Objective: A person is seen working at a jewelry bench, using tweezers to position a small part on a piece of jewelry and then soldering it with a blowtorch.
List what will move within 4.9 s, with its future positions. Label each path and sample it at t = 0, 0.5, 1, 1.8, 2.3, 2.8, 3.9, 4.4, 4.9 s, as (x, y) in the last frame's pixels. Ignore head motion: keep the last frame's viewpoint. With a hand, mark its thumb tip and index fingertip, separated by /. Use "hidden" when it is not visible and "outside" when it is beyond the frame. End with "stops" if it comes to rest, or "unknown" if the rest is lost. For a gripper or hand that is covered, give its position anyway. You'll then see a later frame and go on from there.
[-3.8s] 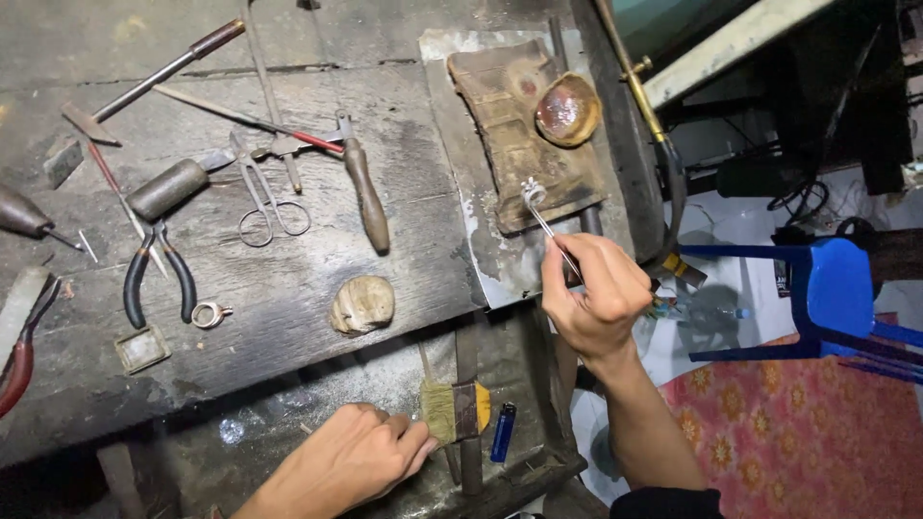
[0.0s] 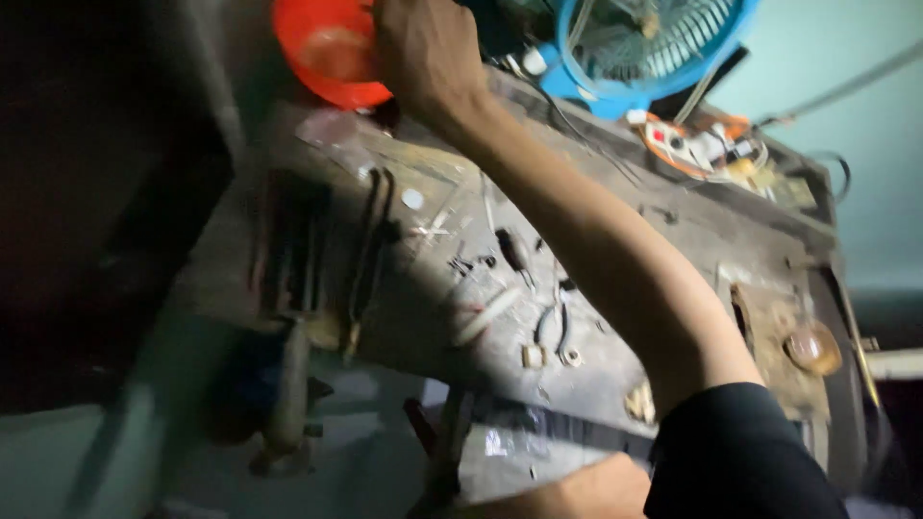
silver ring with ornate setting: hidden hidden outside (663, 411) (669, 399) (611, 395) (549, 379) (533, 365) (531, 363)
metal tweezers: hidden hidden outside (688, 441) (682, 434) (667, 437) (598, 413) (574, 381) (568, 379)
right hand: (408, 29)/(402, 21) (919, 418)/outside outside (695, 458)/(693, 449) (679, 441)/(684, 438) (666, 442)/(672, 441) (603, 418)/(602, 419) (578, 386)/(577, 383) (575, 388)/(574, 382)

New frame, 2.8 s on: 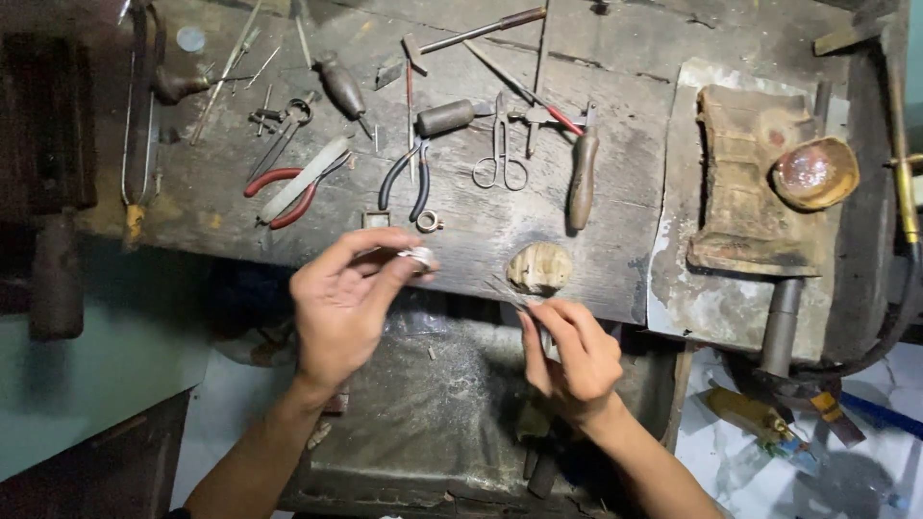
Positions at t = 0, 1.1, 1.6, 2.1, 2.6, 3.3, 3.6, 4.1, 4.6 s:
silver ring with ornate setting: (420, 258) (357, 247) (336, 231) (338, 230) (338, 229) (337, 229) (338, 233) (447, 292) (485, 313)
metal tweezers: (525, 306) (452, 284) (404, 248) (401, 246) (403, 247) (403, 246) (403, 249) (501, 324) (532, 338)
left hand: (413, 259)/(411, 242) (371, 254)/(351, 260) (340, 239)/(337, 245) (344, 238)/(341, 243) (344, 237)/(341, 243) (341, 237)/(338, 242) (346, 241)/(341, 246) (445, 307)/(438, 305) (486, 330)/(480, 326)
right hand: (525, 311)/(529, 310) (459, 290)/(455, 291) (410, 253)/(405, 249) (411, 257)/(407, 249) (407, 257)/(406, 248) (412, 256)/(410, 250) (415, 259)/(410, 257) (511, 334)/(518, 336) (540, 347)/(544, 340)

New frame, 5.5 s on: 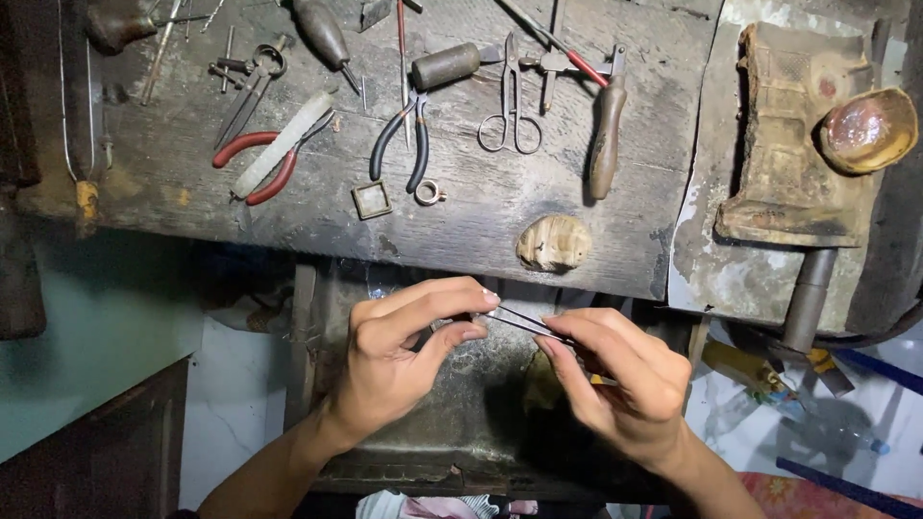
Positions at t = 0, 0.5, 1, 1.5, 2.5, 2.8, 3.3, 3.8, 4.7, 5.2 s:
silver ring with ornate setting: (485, 304) (484, 306) (486, 310) (485, 309) (480, 308) (484, 314) (590, 318) (691, 307) (760, 217) (757, 218)
metal tweezers: (537, 326) (542, 328) (544, 335) (543, 336) (611, 300) (583, 198) stops
left hand: (488, 326)/(493, 303) (480, 327)/(476, 290) (482, 328)/(476, 285) (480, 330)/(471, 279) (472, 323)/(465, 272) (472, 324)/(471, 275) (597, 342)/(590, 283) (677, 333)/(696, 281) (605, 344)/(621, 289) (594, 350)/(605, 295)
right hand: (544, 339)/(551, 322) (555, 338)/(564, 327) (552, 344)/(563, 330) (553, 347)/(562, 333) (605, 296)/(610, 285) (590, 216)/(592, 207) (611, 353)/(635, 337) (708, 321)/(725, 317) (770, 222)/(787, 223) (842, 248)/(829, 252)

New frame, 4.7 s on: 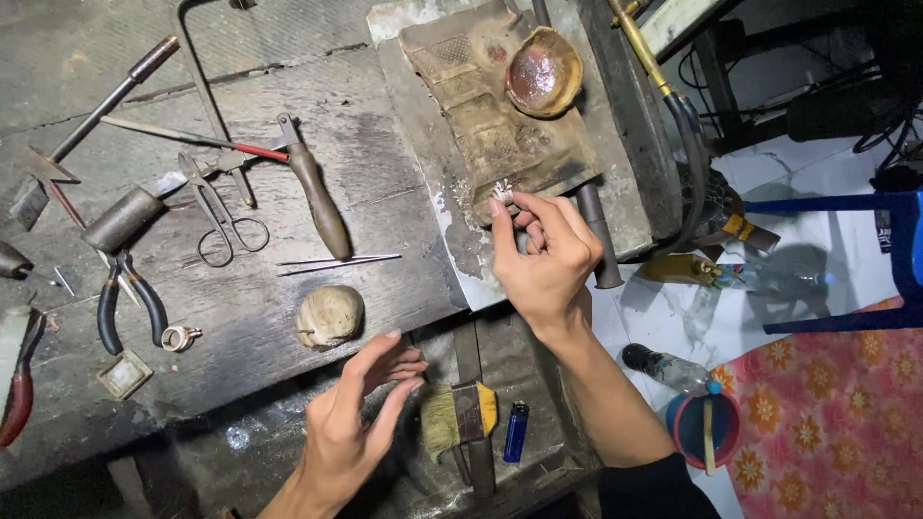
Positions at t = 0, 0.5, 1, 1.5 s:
brass blowtorch with black hose: (636, 40) (636, 40) (632, 40) (757, 337)
left hand: (418, 387)/(394, 335) (413, 397)/(385, 346) (430, 471)/(413, 404) (715, 448)/(702, 344)
right hand: (498, 201)/(512, 195) (558, 197)/(557, 203) (640, 67)/(678, 89) (710, 367)/(716, 355)

